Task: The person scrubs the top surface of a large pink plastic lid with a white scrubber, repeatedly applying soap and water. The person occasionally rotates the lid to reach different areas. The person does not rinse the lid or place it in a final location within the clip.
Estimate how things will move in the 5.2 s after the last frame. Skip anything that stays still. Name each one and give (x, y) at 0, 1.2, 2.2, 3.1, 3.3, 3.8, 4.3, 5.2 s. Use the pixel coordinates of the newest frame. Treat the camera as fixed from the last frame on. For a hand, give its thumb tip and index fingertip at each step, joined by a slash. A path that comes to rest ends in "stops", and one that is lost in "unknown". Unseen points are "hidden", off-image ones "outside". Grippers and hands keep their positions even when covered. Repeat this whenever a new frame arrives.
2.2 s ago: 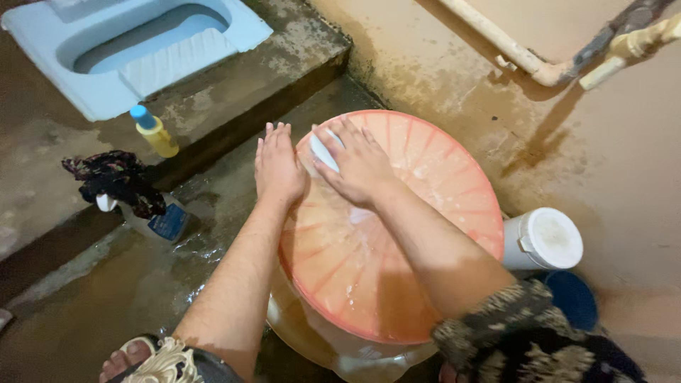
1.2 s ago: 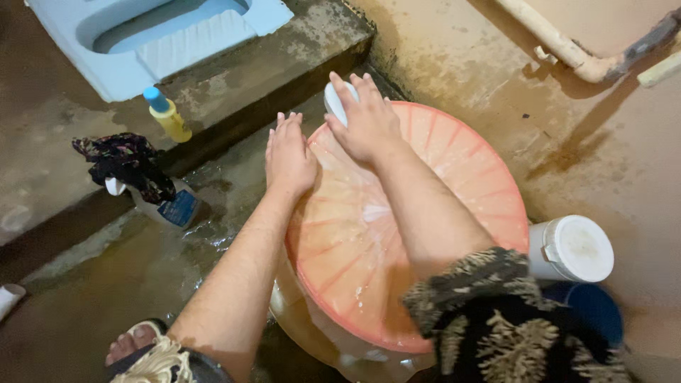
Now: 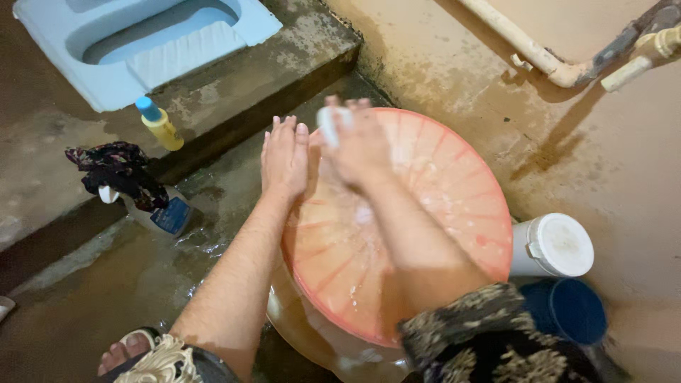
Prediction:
white oval scrubber: (334, 126) (323, 123) (486, 171) (342, 143) (363, 164) (392, 130) (392, 189) (389, 207)
left hand: (301, 129)/(292, 119) (314, 135)/(301, 129) (318, 135)/(304, 126) (327, 137)/(313, 129) (326, 138)/(310, 129) (323, 137)/(311, 129) (328, 142)/(309, 129) (331, 146)/(309, 127)
right hand: (324, 138)/(334, 97) (316, 138)/(331, 97) (462, 173)/(515, 157) (335, 163)/(356, 114) (354, 186)/(373, 137) (376, 142)/(404, 102) (388, 209)/(391, 159) (384, 231)/(385, 181)

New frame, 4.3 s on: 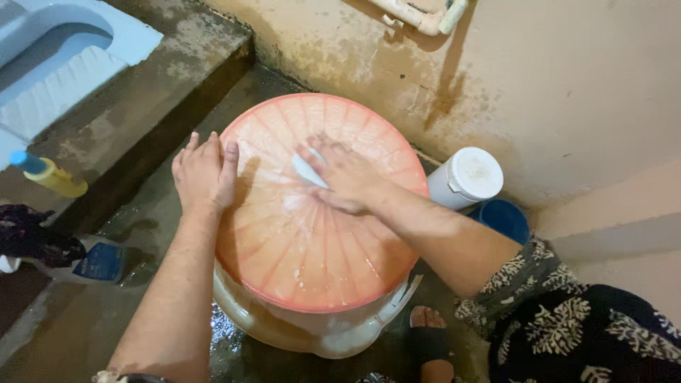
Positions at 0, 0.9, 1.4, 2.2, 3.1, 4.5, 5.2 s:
white oval scrubber: (313, 169) (308, 189) (310, 125) (268, 206) (243, 245) (253, 139) (253, 139)
left hand: (232, 142)/(215, 134) (238, 145)/(214, 131) (235, 142)/(212, 130) (234, 144)/(215, 132) (223, 143)/(215, 134) (219, 189)/(217, 238) (197, 168)/(193, 203)
right hand: (312, 189)/(301, 142) (312, 210)/(299, 163) (304, 144)/(308, 101) (289, 224)/(273, 179) (280, 262)/(260, 218) (381, 113)/(396, 122) (388, 119)/(399, 131)

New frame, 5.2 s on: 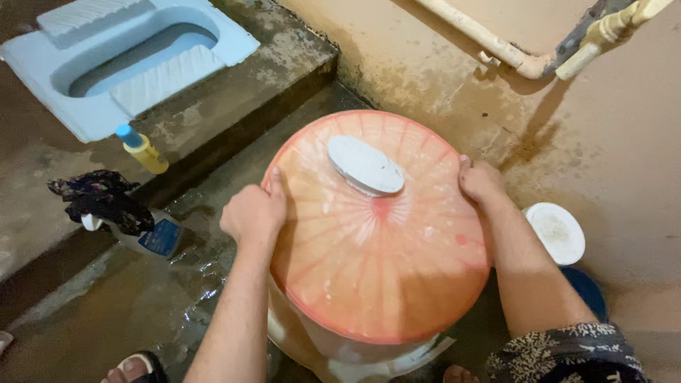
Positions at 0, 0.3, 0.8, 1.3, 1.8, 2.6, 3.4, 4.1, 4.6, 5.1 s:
large round pink plastic lid: (379, 223) (374, 219) (373, 238) (378, 237) (381, 240) (382, 249) stops
white oval scrubber: (365, 165) (365, 165) (365, 165) (365, 165) (365, 165) (352, 189) (365, 170) (390, 134) (359, 223) (396, 145)
left hand: (277, 171)/(264, 203) (274, 150)/(266, 172) (287, 138)/(278, 158) (293, 143)/(283, 152) (291, 164)/(274, 187) (328, 164)/(308, 141) (327, 166)/(309, 140) (329, 167)/(319, 138) stops
right hand: (464, 155)/(470, 169) (471, 172)/(473, 193) (477, 220)/(475, 255) (439, 157)/(449, 142) (435, 153)/(453, 162) (353, 219)/(351, 170) (369, 192)/(365, 154) (385, 152)/(392, 112) (370, 248)/(356, 210) (387, 163)/(396, 122)

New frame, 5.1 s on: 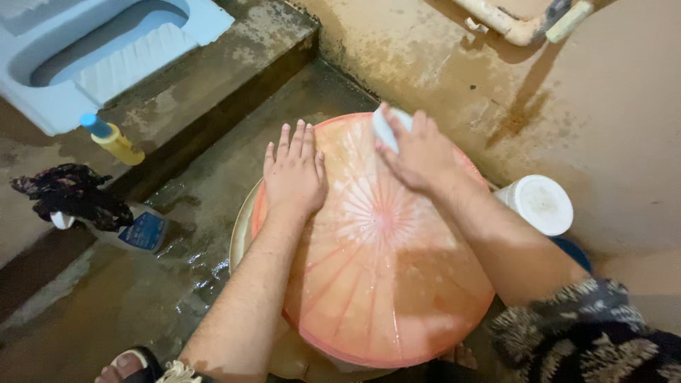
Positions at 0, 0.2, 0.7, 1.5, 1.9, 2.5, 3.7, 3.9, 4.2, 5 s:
white oval scrubber: (393, 130) (370, 189) (399, 126) (367, 108) (379, 104) (380, 108) (356, 167) (355, 157) (337, 108) (339, 133)
right hand: (378, 148)/(386, 104) (367, 209)/(361, 168) (385, 145)/(391, 111) (347, 128)/(367, 91) (364, 124)/(377, 85) (362, 125)/(377, 86) (350, 189)/(345, 150) (349, 180)/(343, 141) (326, 132)/(329, 93) (334, 154)/(331, 115)

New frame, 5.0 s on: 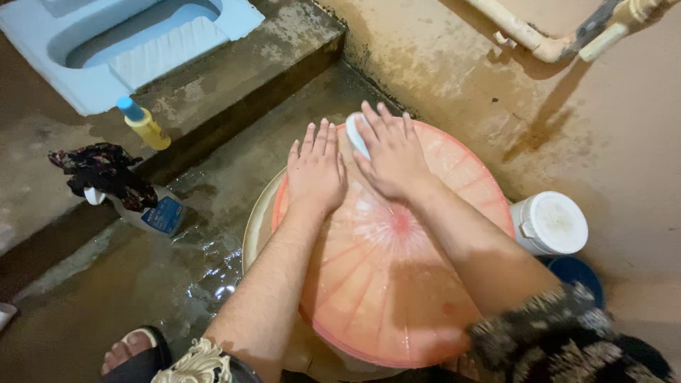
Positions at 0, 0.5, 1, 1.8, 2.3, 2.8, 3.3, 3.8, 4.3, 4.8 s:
white oval scrubber: (362, 135) (368, 155) (377, 147) (389, 201) (378, 118) (386, 194) (356, 124) (386, 200) (378, 128) (362, 147)
right hand: (357, 155)/(358, 116) (365, 172)/(359, 136) (370, 161)/(367, 122) (379, 225)/(370, 184) (361, 135)/(363, 96) (373, 213)/(359, 177) (349, 134)/(350, 93) (381, 214)/(374, 171) (370, 141)/(374, 115) (361, 170)/(359, 130)

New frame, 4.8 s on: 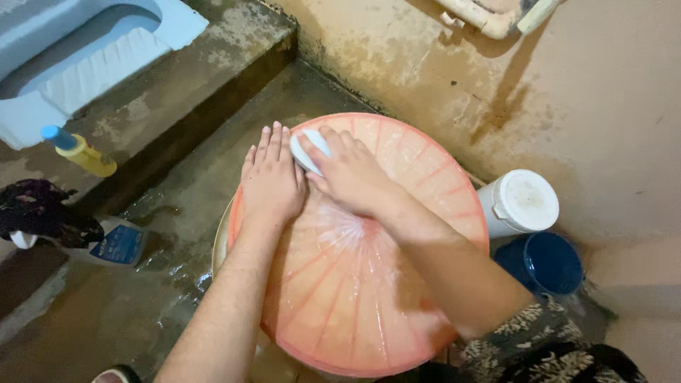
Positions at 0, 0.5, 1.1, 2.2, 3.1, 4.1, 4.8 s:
white oval scrubber: (312, 152) (359, 122) (423, 135) (353, 183) (327, 213) (344, 212) (344, 193)
right hand: (315, 176)/(305, 134) (348, 146)/(357, 98) (401, 147)/(419, 108) (346, 200)/(342, 162) (328, 235)/(316, 193) (341, 232)/(329, 197) (341, 212)/(331, 177)

